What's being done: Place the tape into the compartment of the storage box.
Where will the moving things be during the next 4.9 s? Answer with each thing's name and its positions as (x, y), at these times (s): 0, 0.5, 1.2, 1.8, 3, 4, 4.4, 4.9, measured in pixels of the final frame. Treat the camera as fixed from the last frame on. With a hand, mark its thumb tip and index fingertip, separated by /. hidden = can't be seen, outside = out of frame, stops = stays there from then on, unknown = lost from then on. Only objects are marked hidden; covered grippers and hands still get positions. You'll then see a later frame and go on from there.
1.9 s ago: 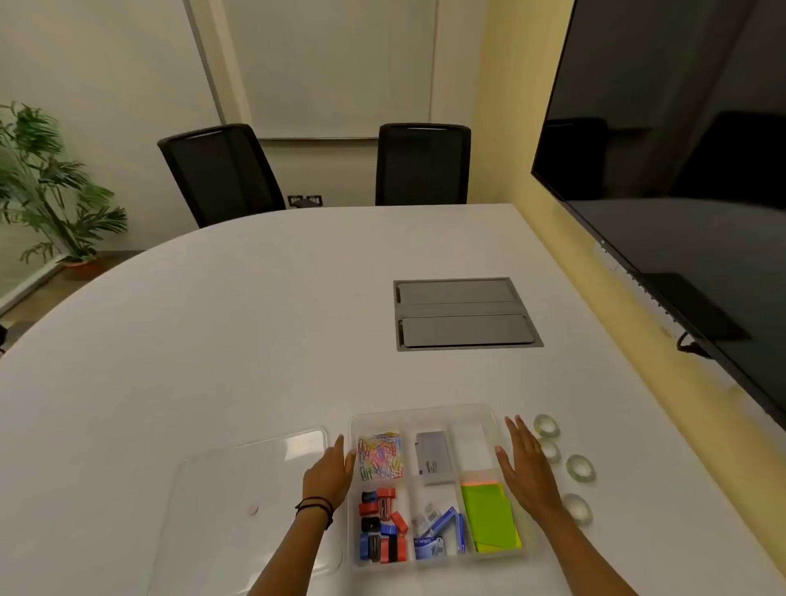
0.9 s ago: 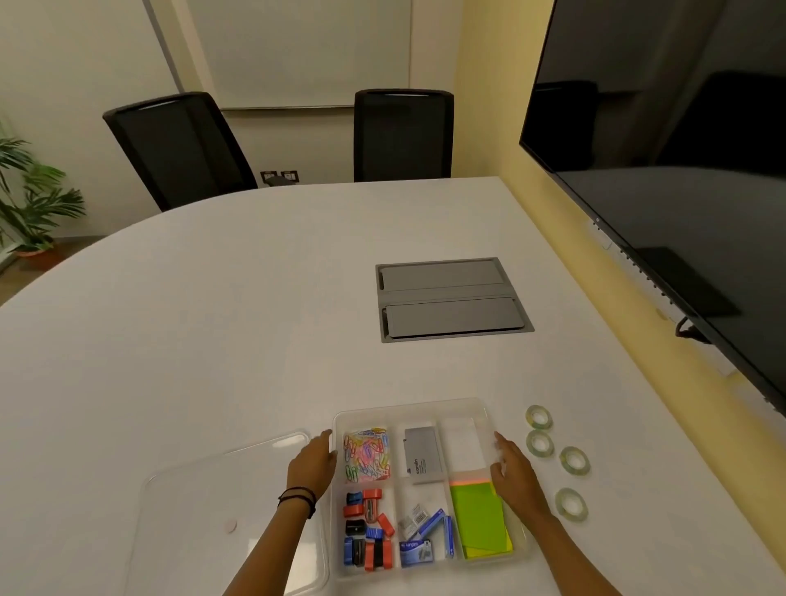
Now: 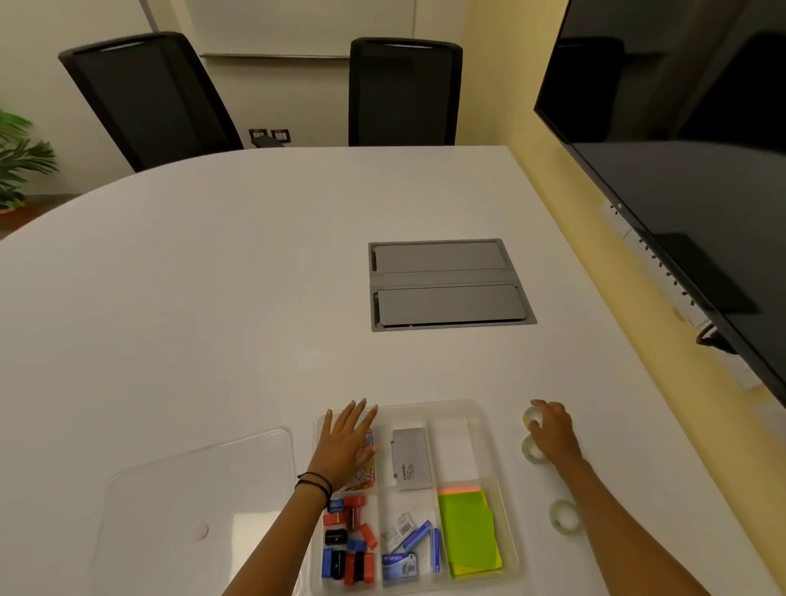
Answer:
clear tape roll: (533, 418) (523, 422) (507, 429) (447, 433) (437, 437) stops
clear tape roll: (533, 450) (533, 450) (533, 450) (533, 450) (533, 450) (514, 487) (517, 448) (456, 440)
right hand: (537, 424)/(532, 405) (519, 439)/(506, 413) (496, 434)/(504, 413) (436, 437)/(446, 422) (489, 427)/(476, 412) (509, 496)/(514, 469) (505, 448)/(519, 435) (453, 448)/(449, 420)

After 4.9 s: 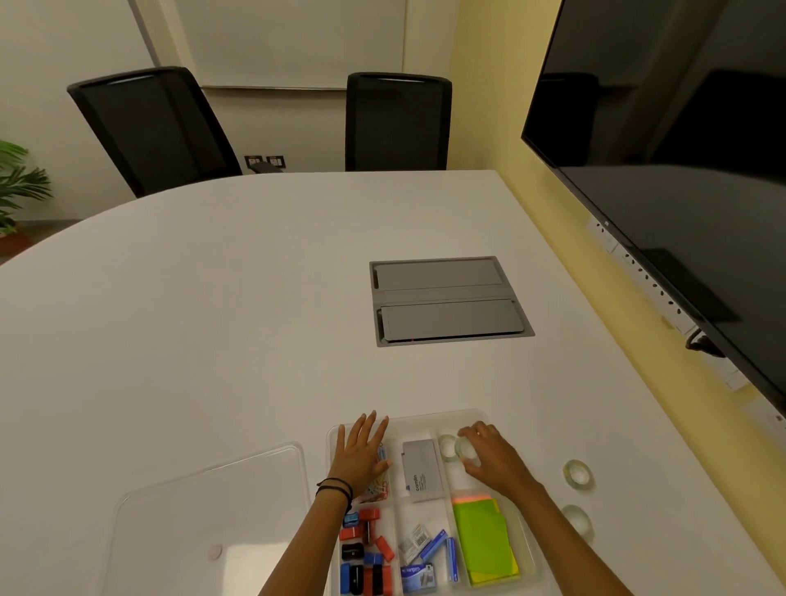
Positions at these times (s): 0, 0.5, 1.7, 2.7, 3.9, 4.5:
clear tape roll: (577, 474) (577, 474) (564, 480) (460, 462) (458, 476) (458, 476)
right hand: (464, 457)/(458, 430) (477, 450)/(456, 434) (571, 501)/(555, 474) (451, 461)/(462, 454) (563, 485)/(554, 472) (564, 550)/(559, 514)

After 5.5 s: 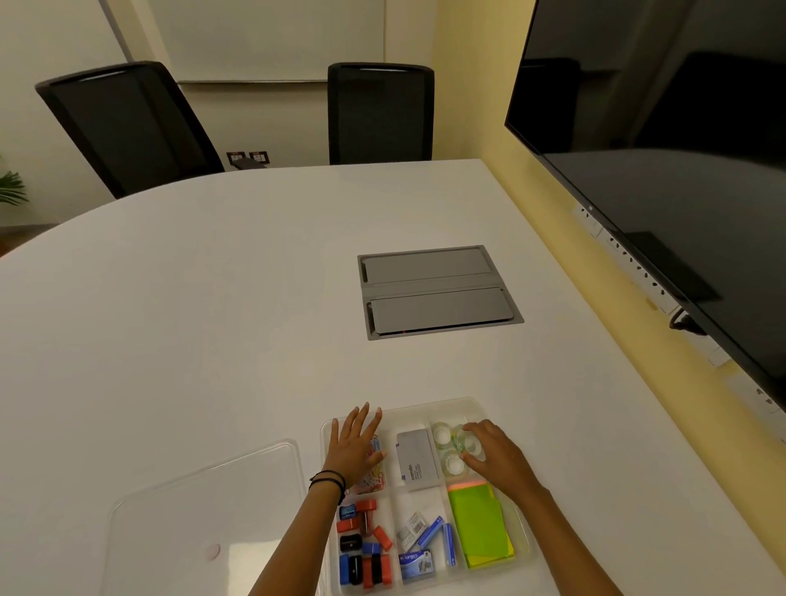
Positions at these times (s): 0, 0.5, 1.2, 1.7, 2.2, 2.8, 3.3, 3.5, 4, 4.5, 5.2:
clear tape roll: (462, 435) (462, 435) (462, 435) (462, 435) (462, 435) (453, 434) (445, 430) (442, 430) (444, 428) (440, 430) (447, 434)
clear tape roll: (470, 444) (467, 449) (467, 451) (471, 457) (474, 468) hidden hidden hidden hidden hidden (464, 464)
left hand: (384, 448)/(375, 406) (385, 447)/(376, 406) (385, 447)/(375, 406) (385, 447)/(377, 406) (391, 468)/(386, 427) (390, 514)/(379, 460) stops
right hand: (461, 451)/(463, 425) (474, 456)/(461, 436) (468, 457)/(459, 438) (468, 460)/(465, 447) (468, 470)/(461, 458) (446, 457)/(443, 429) (444, 443)/(442, 413) (450, 435)/(434, 411) (445, 436)/(436, 410) (443, 441)/(434, 425) (456, 441)/(453, 437)

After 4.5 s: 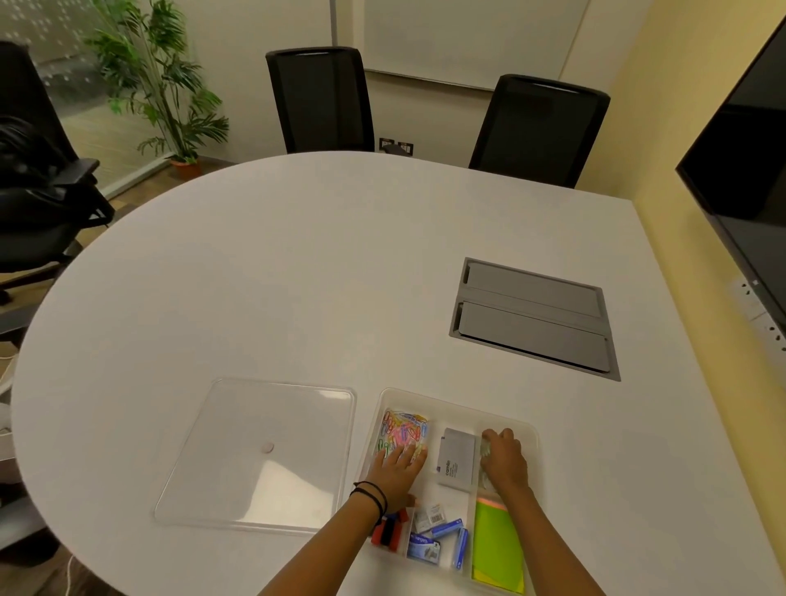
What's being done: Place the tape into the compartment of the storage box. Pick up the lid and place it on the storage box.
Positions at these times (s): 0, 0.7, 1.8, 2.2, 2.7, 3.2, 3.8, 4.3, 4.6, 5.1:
clear plastic lid: (267, 447) (267, 447) (267, 447) (267, 447) (267, 447) (267, 447) (265, 446) (269, 386) (320, 376) (437, 430)
left hand: (414, 498)/(421, 445) (414, 497)/(421, 445) (414, 496)/(421, 444) (414, 497)/(422, 444) (324, 410)/(325, 380) (186, 455)/(173, 432) (169, 447)/(183, 440) (158, 368)/(180, 357) (202, 332)/(223, 320) (311, 393)/(322, 380)
right hand: (489, 455)/(484, 437) (502, 459)/(500, 455) (506, 472)/(500, 476) (503, 469)/(508, 465) (371, 448)/(363, 439) (320, 484)/(327, 459) (306, 466)/(320, 454) (370, 404)/(377, 397) (454, 408)/(418, 404) (556, 465)/(533, 454)

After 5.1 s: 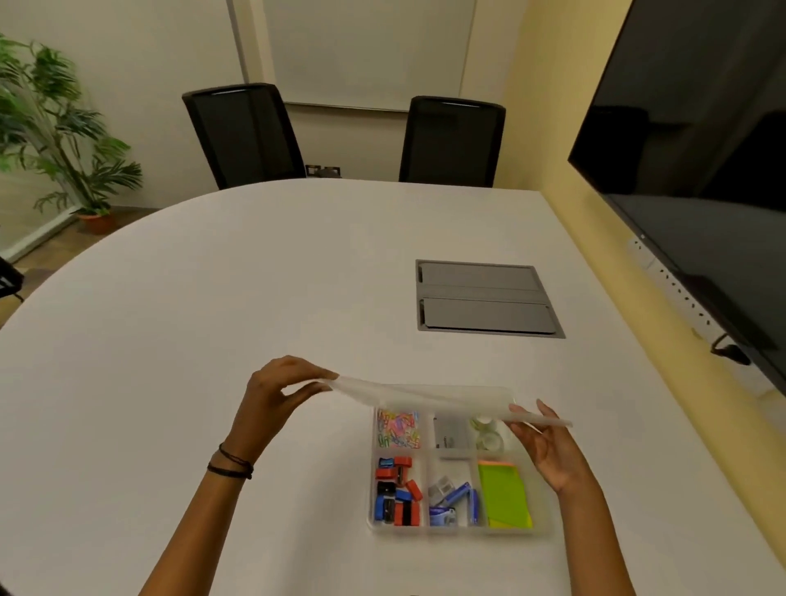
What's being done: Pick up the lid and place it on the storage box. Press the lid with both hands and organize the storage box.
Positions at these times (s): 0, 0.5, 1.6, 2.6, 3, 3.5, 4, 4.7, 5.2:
clear plastic lid: (436, 401) (447, 436) (451, 452) stops
left hand: (332, 382)/(332, 374) (356, 438)/(364, 413) (374, 440)/(370, 431) (375, 434)/(371, 435) (374, 433)/(373, 439) (374, 436)/(373, 441) (374, 436)/(373, 439) (375, 438)/(372, 436) (379, 382)/(381, 394)
right hand: (536, 407)/(516, 403) (536, 440)/(533, 427) (533, 468)/(532, 458) (533, 469)/(526, 463) (524, 461)/(526, 469) (523, 460)/(531, 447) (446, 471)/(444, 440) (426, 466)/(420, 434) (425, 459)/(419, 433)

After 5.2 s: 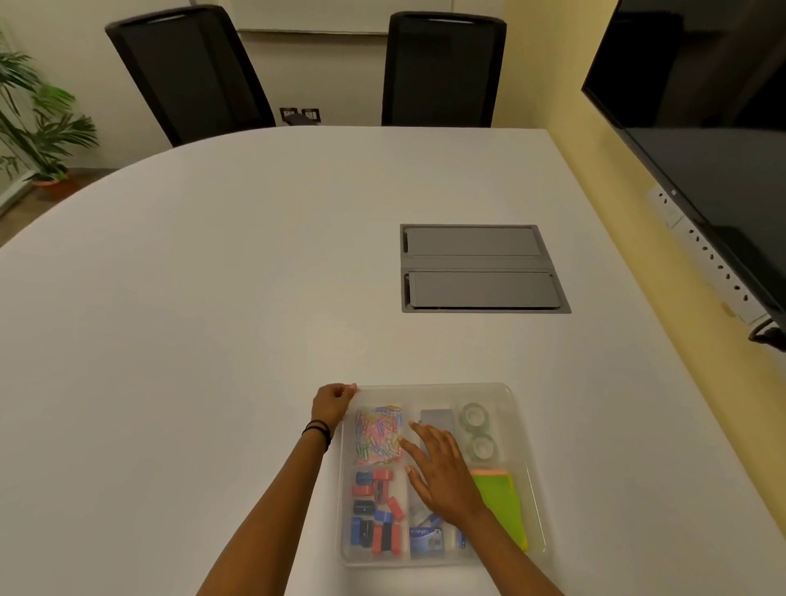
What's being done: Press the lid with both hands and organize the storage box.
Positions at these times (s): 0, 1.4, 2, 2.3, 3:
left hand: (355, 386)/(357, 400) (405, 406)/(404, 381) (398, 464)/(388, 425) (406, 508)/(400, 466) (422, 559)/(422, 489)
right hand: (408, 475)/(401, 444) (460, 408)/(477, 384) (474, 427)/(483, 393) (479, 481)/(493, 439) (460, 542)/(475, 477)

